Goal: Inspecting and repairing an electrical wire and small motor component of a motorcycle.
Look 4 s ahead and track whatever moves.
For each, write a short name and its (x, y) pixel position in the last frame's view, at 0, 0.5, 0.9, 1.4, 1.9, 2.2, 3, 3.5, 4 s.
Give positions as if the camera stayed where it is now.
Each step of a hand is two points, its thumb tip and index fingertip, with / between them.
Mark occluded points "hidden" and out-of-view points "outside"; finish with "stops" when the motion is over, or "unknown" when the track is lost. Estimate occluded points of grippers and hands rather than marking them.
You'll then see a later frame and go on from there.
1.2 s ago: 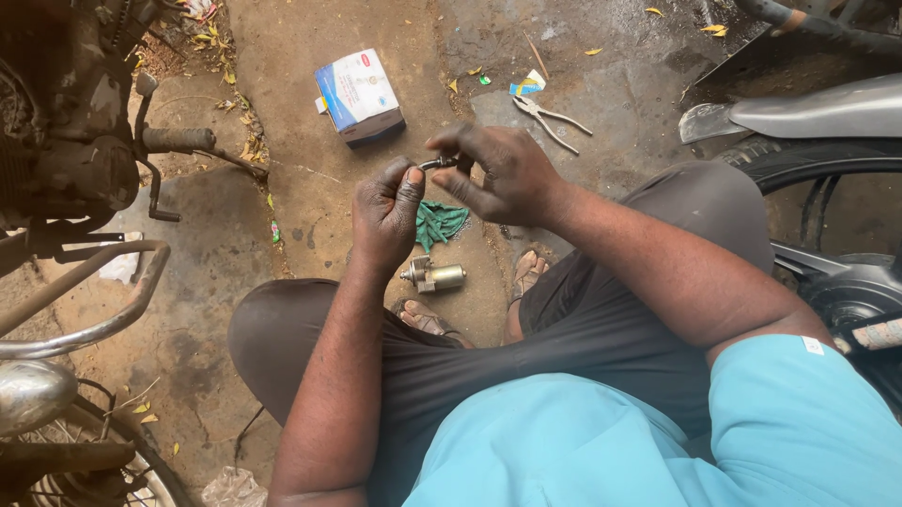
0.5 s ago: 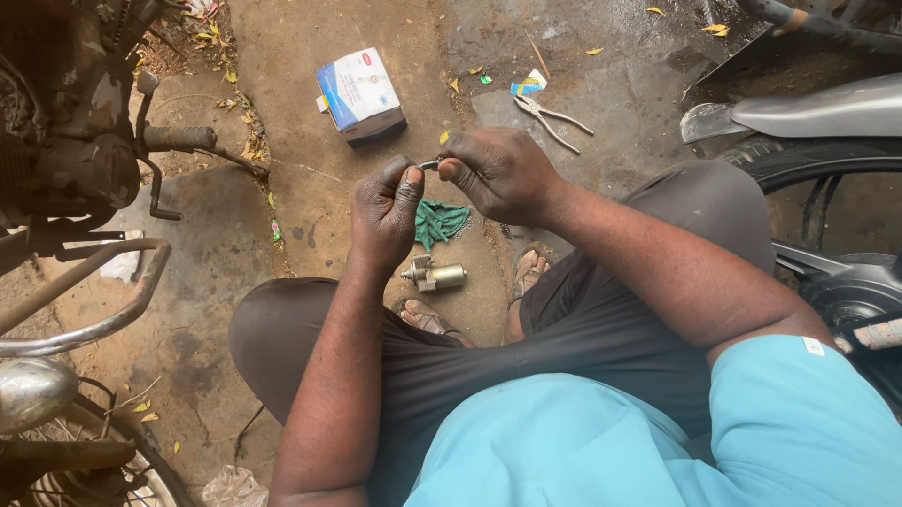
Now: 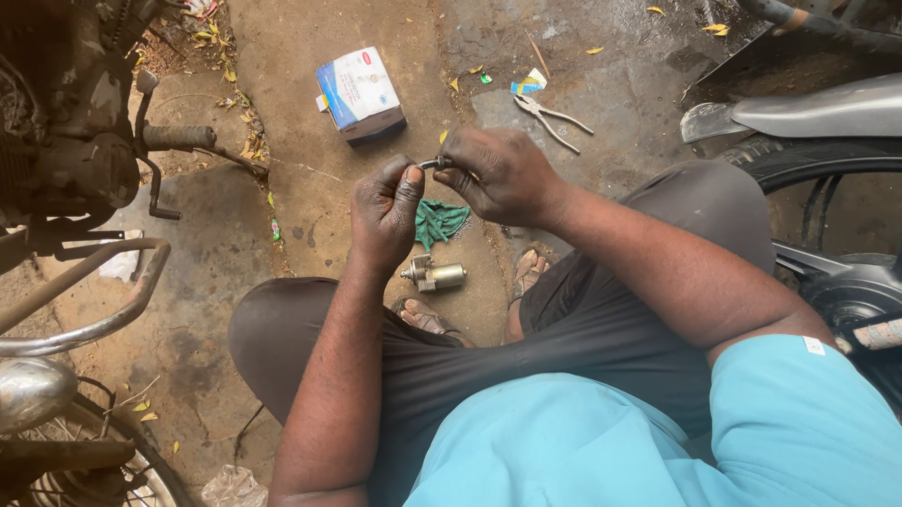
short black electrical wire: (431, 163) (433, 166) (433, 167) (431, 167) (430, 166) (434, 169) (440, 172) (430, 165) (447, 142)
left hand: (421, 168)/(420, 191) (428, 172)/(428, 194) (428, 172)/(430, 190) (427, 170)/(427, 191) (428, 170)/(428, 189) (434, 173)/(440, 191) (437, 171)/(435, 186) (430, 169)/(431, 186) (430, 176)/(444, 181)
right hand: (433, 178)/(446, 159) (435, 177)/(446, 164) (433, 177)/(449, 176) (440, 156)/(452, 185) (433, 168)/(448, 169) (440, 149)/(452, 181) (443, 145)/(463, 192) (440, 158)/(444, 173) (466, 145)/(468, 124)

